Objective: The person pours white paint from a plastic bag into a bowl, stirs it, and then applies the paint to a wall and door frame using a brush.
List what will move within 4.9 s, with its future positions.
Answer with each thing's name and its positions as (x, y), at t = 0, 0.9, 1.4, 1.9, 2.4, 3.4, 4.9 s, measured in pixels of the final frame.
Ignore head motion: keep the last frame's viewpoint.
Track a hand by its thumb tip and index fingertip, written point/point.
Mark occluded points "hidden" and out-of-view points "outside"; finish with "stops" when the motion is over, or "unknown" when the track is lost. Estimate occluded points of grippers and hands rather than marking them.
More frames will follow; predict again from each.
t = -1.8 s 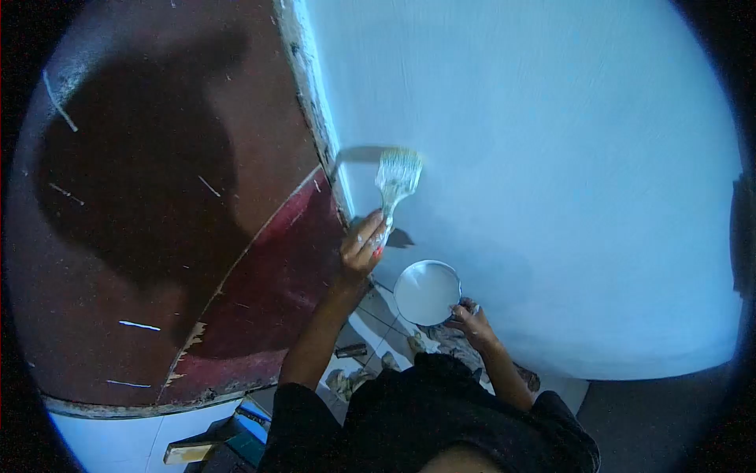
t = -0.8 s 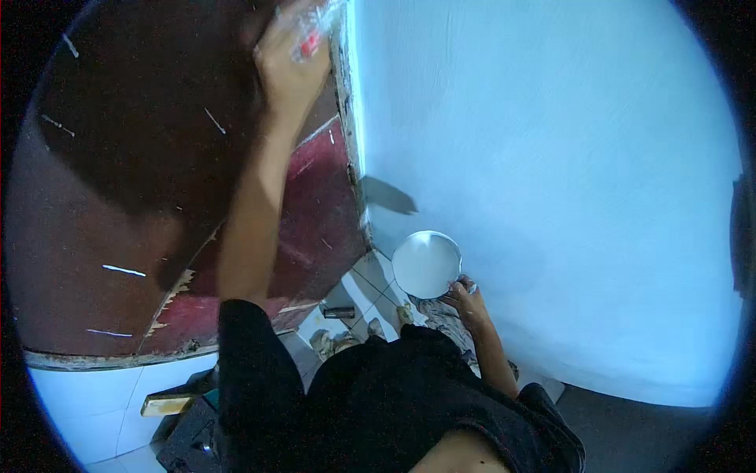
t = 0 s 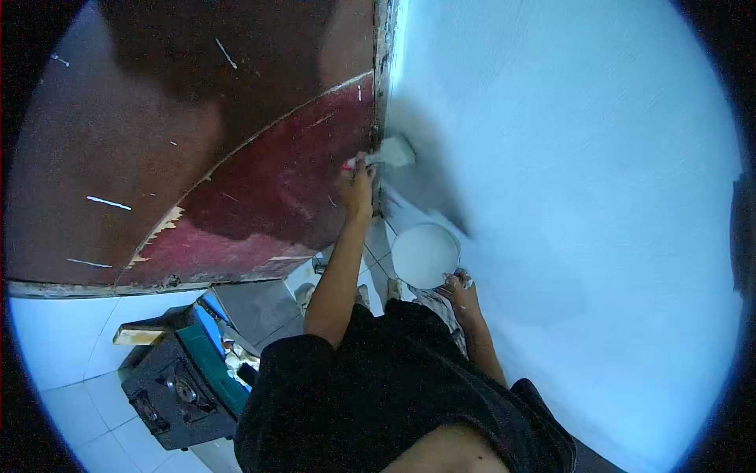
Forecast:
paintbrush with red-tipped handle: (385, 155) (376, 142) (373, 116) (379, 73) (375, 175) (410, 84) (406, 186)
round bowl of white paint: (425, 255) (428, 253) (424, 256) (427, 257) (435, 267) (443, 267) (442, 271)
left hand: (359, 154)/(362, 157) (358, 143)/(353, 144) (339, 128)/(346, 129) (341, 81)/(349, 78) (357, 172)/(359, 170) (383, 87)/(383, 86) (388, 189)/(389, 190)
right hand: (450, 274)/(447, 268) (450, 273)/(447, 269) (448, 277)/(446, 271) (448, 282)/(446, 274) (458, 289)/(454, 281) (465, 289)/(461, 281) (463, 294)/(461, 284)

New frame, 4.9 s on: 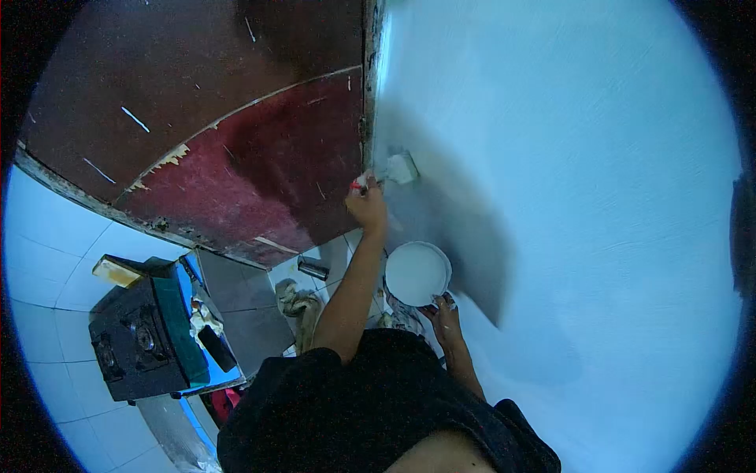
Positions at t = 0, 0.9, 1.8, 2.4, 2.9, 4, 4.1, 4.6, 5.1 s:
paintbrush with red-tipped handle: (389, 171) (373, 83) (372, 4) (368, 53) outside outside outside (383, 115) hidden
round bowl of white paint: (417, 273) (416, 266) (408, 251) (407, 246) (408, 241) (413, 252) (414, 256) (418, 278) (423, 285)
left hand: (372, 170)/(373, 174) (341, 92)/(349, 91) (335, 19)/(343, 18) (353, 47)/(354, 54) (333, 0)/(341, 4) outside outside (361, 111)/(360, 116) unknown
right hand: (434, 299)/(435, 291) (432, 290)/(431, 283) (425, 279)/(427, 268) (429, 269)/(430, 259) (427, 264)/(429, 257) (431, 277)/(430, 271) (431, 280)/(431, 273) (437, 300)/(438, 290) (444, 310)/(445, 300)

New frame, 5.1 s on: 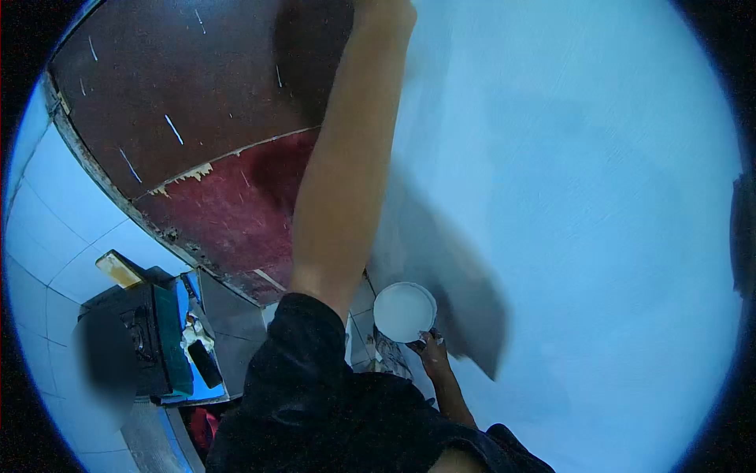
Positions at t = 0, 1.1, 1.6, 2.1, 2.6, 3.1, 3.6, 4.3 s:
paintbrush with red-tipped handle: hidden hidden (377, 201) (398, 140) (406, 103) (389, 184) (430, 116) (345, 229)
round bowl of white paint: (405, 311) (412, 321) (409, 319) (408, 314) (411, 319) (412, 318) (411, 320) (389, 309)
left hand: outside outside/(397, 4) (361, 196)/(364, 200) (364, 148)/(371, 149) (387, 99)/(389, 104) (365, 189)/(369, 189) (394, 127)/(400, 123) (332, 213)/(333, 216)
right hand: (424, 333)/(426, 326) (429, 344)/(429, 335) (424, 341)/(425, 331) (425, 335)/(424, 328) (427, 340)/(427, 332) (429, 341)/(430, 332) (424, 343)/(423, 335) (401, 331)/(405, 329)

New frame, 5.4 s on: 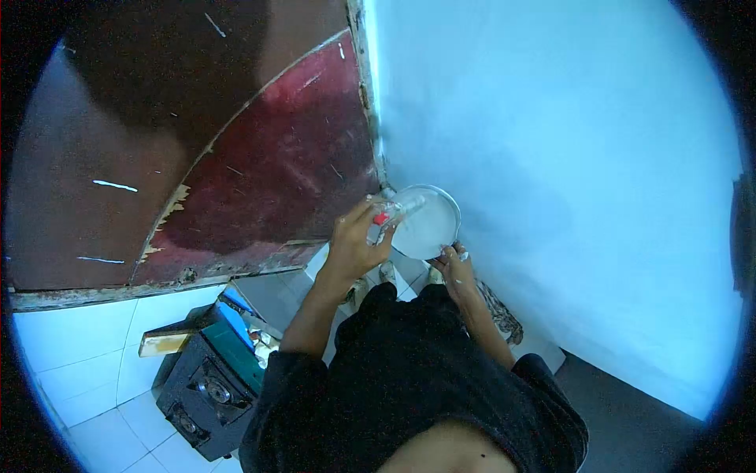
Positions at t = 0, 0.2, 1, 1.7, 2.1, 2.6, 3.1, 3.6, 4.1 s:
paintbrush with red-tipped handle: (402, 208) (381, 204) (374, 110) (375, 160) (366, 90) (377, 126) (377, 143) (376, 152) (375, 128)
round bowl of white paint: (424, 222) (420, 215) (425, 178) (440, 201) (448, 205) stops
left hand: (393, 221)/(390, 209) (370, 209)/(366, 199) (348, 123)/(358, 122) (363, 166)/(361, 163) (352, 101)/(354, 100) (361, 141)/(362, 140) (365, 156)/(364, 155) (362, 165)/(361, 162) (364, 138)/(364, 136)
right hand: (443, 244)/(444, 238) (441, 239)/(440, 232) (445, 196)/(446, 193) (458, 216)/(458, 212) (465, 223)/(465, 219) (462, 221)/(461, 218) (466, 232)/(465, 224) (468, 233)/(465, 226) (466, 226)/(464, 223)

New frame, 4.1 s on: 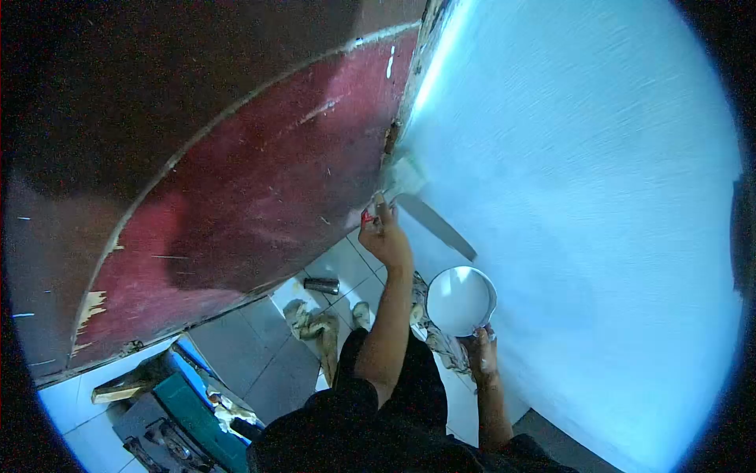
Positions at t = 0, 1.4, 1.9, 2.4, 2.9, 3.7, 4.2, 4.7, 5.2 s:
paintbrush with red-tipped handle: (396, 187) (392, 194) (378, 217) (426, 187) (393, 221) (477, 208) (412, 228) (453, 273) (485, 306)
round bowl of white paint: (461, 302) (459, 309) (456, 314) (461, 310) (458, 312) (462, 311) (465, 322) (457, 311) (452, 303)
left hand: (379, 202)/(376, 194) (369, 211)/(366, 208) (363, 224)/(365, 221) (397, 209)/(392, 196) (377, 233)/(376, 228) (430, 235)/(430, 221) (398, 241)/(395, 237) (436, 269)/(428, 255) (490, 310)/(479, 280)
right hand: (483, 329)/(477, 316) (480, 332)/(474, 322) (478, 336)/(469, 329) (474, 340)/(477, 324) (479, 336)/(473, 326) (484, 340)/(478, 324) (480, 350)/(478, 337) (481, 337)/(478, 323) (472, 338)/(470, 318)

